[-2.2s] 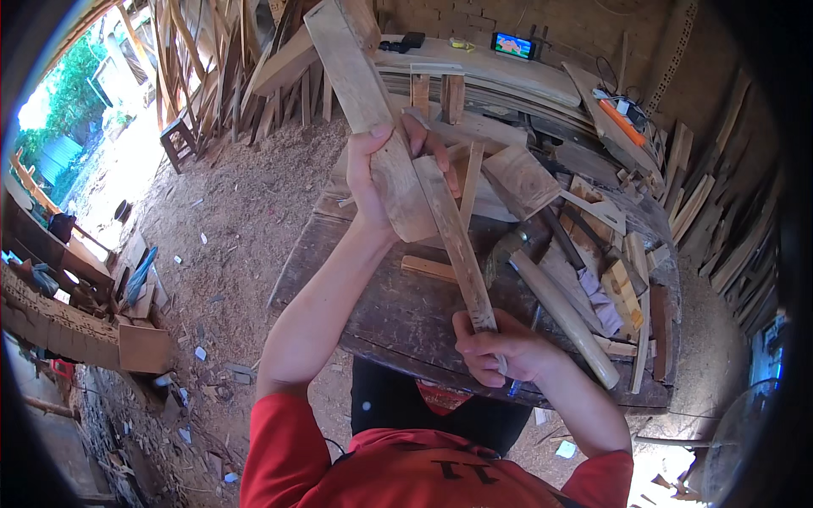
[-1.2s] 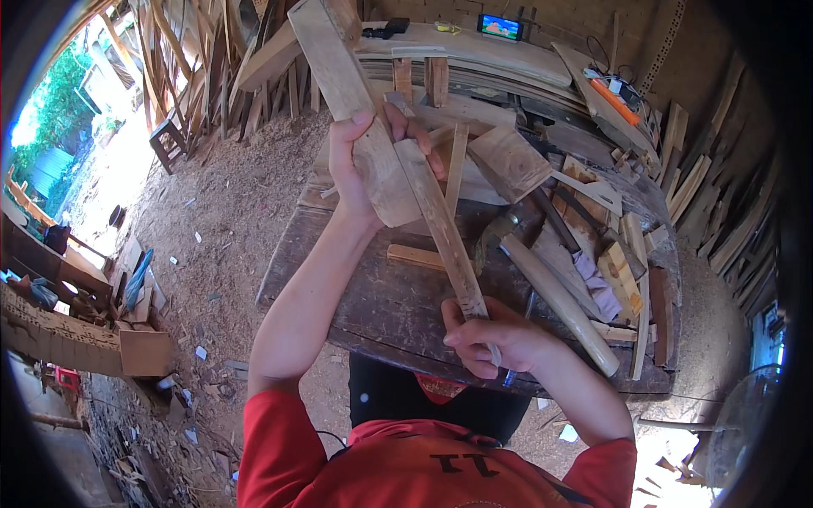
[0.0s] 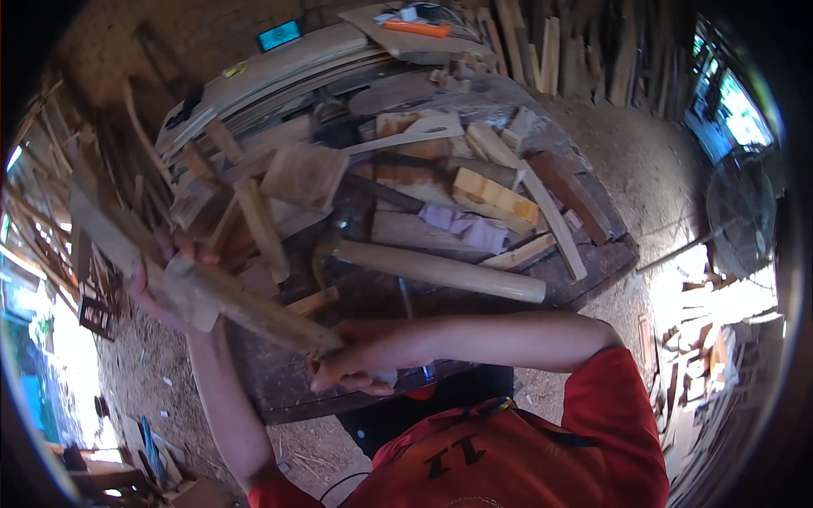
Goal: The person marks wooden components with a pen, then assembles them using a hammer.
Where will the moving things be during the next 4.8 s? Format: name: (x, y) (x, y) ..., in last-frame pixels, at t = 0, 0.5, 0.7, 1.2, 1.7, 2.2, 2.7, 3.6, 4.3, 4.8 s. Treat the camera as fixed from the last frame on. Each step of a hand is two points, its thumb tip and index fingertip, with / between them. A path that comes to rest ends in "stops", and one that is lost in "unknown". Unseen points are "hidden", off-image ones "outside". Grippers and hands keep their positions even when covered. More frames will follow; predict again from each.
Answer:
left hand: (139, 267)/(166, 240) (138, 272)/(162, 232) (131, 272)/(159, 253) (134, 271)/(163, 245) (139, 260)/(177, 252) stops
right hand: (322, 382)/(333, 380) (317, 387)/(350, 388) (317, 386)/(345, 387) (324, 389)/(339, 388) (330, 382)/(335, 377) (326, 378)/(337, 375) (333, 384)/(336, 378) (326, 386)/(335, 381) stops

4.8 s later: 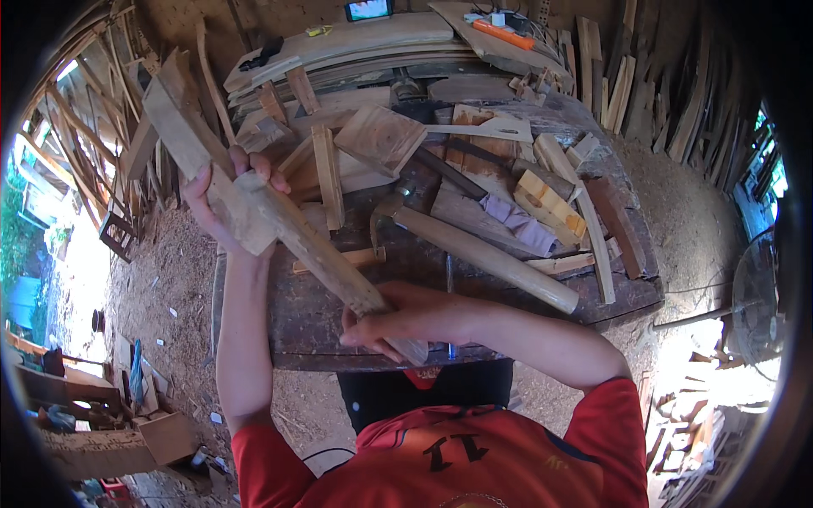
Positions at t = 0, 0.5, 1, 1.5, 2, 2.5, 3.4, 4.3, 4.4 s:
joined wooden frame pieces: (239, 198) (212, 292) (197, 329) (126, 365) (128, 482) hidden (35, 319) (37, 265) (37, 264)
left hand: (203, 168)/(244, 170) (174, 272)/(198, 248) (158, 325)/(187, 315) (95, 354)/(117, 350) (114, 482)/(119, 466) unknown
right hand: (354, 342)/(361, 342) (349, 367)/(353, 359) (365, 393)/(349, 359) (207, 404)/(230, 406) (132, 452)/(162, 461) unknown

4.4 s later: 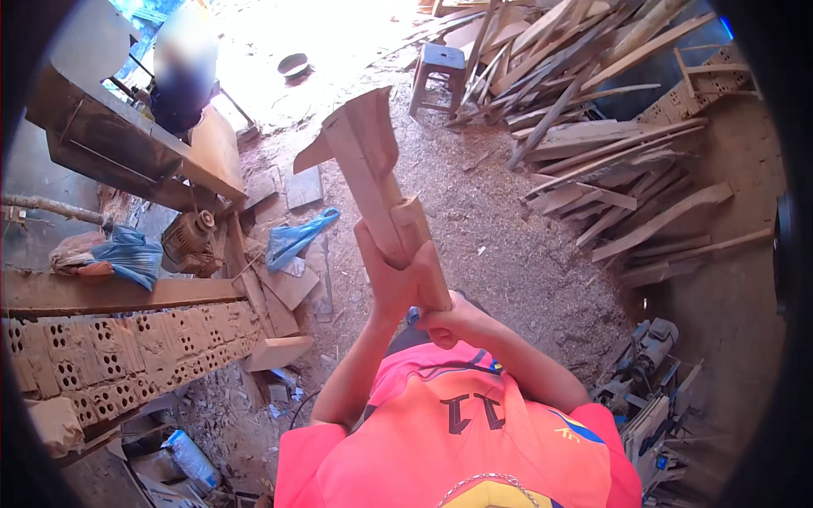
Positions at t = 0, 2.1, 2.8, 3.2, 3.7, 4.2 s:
joined wooden frame pieces: (395, 216) (257, 31) (218, 80) (214, 83) (204, 78) (205, 76)
left hand: (431, 247)/(388, 218) (269, 25)/(254, 39) (225, 67)/(220, 87) (219, 69)/(215, 90) (211, 62)/(212, 83) (211, 61)/(213, 80)
right hand: (422, 327)/(441, 322) (292, 18)/(300, 26) (249, 42)/(251, 48) (223, 47)/(222, 50) (207, 74)/(207, 75) (206, 77)/(208, 79)

